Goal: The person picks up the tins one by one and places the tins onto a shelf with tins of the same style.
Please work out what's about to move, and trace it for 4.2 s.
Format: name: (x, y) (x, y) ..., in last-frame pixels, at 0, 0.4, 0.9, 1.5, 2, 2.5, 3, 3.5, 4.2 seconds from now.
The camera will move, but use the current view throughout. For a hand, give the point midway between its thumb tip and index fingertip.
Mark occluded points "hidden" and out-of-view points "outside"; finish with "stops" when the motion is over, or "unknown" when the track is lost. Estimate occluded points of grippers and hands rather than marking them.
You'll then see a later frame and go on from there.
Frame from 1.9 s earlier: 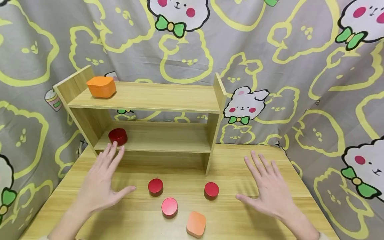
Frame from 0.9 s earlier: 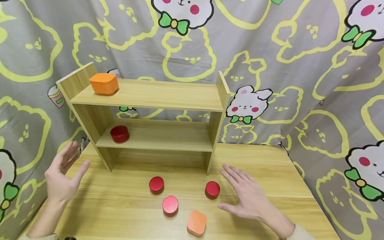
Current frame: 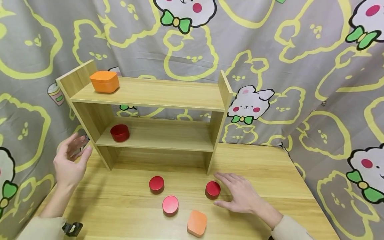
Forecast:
round red tin: (213, 190) (213, 190) (213, 190) (214, 190) (212, 190) (207, 188) (198, 186) (190, 183) (177, 177)
left hand: (81, 141) (85, 135) stops
right hand: (215, 190) (214, 190) (213, 190) (212, 192) (212, 193) (206, 191) (197, 189) (188, 186) (175, 180)

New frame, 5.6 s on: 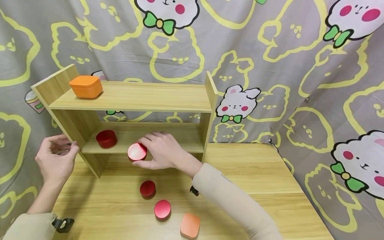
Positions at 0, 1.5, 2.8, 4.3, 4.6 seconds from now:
round red tin: (137, 153) (129, 142) (127, 138) stops
right hand: (136, 155) (127, 143) (124, 139) (149, 151) (152, 156)

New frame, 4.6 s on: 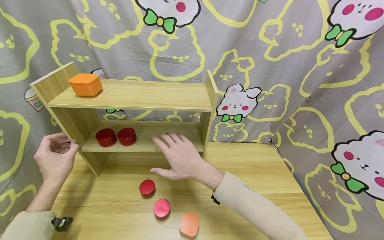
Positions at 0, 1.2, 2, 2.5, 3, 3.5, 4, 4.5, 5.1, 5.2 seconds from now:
right hand: (152, 155) (161, 193) (156, 212) (156, 212) (161, 214) (164, 213) (164, 213) (163, 213) (162, 206) (162, 205)

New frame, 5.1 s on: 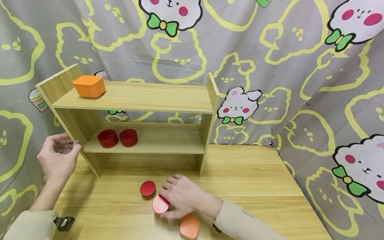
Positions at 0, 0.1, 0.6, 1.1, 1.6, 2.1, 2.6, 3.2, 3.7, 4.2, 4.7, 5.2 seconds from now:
round red tin: (161, 205) (160, 203) (160, 192) (159, 179) (155, 171) (152, 158) (150, 151) (150, 145) (148, 143) (148, 140) stops
right hand: (163, 208) (163, 206) (162, 194) (160, 182) (156, 172) (152, 160) (150, 152) (151, 147) (148, 145) (147, 142) stops

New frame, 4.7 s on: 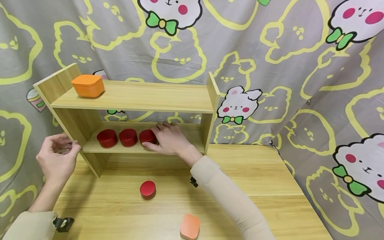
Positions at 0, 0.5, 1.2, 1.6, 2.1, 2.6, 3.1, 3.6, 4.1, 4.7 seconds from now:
right hand: (148, 140) (148, 140) (152, 153) (156, 174) (168, 205) (179, 226) (187, 229) (191, 228) (189, 230) (183, 229)

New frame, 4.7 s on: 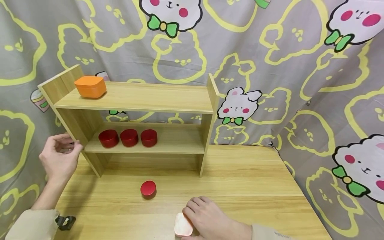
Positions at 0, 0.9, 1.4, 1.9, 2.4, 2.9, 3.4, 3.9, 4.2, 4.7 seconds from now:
square orange tin: (184, 225) (166, 205) (155, 195) (142, 177) (131, 152) (123, 133) (122, 111) (120, 100) (119, 95) (118, 96)
right hand: (183, 228) (167, 207) (154, 195) (141, 177) (130, 151) (123, 131) (123, 111) (120, 100) (118, 95) (119, 95)

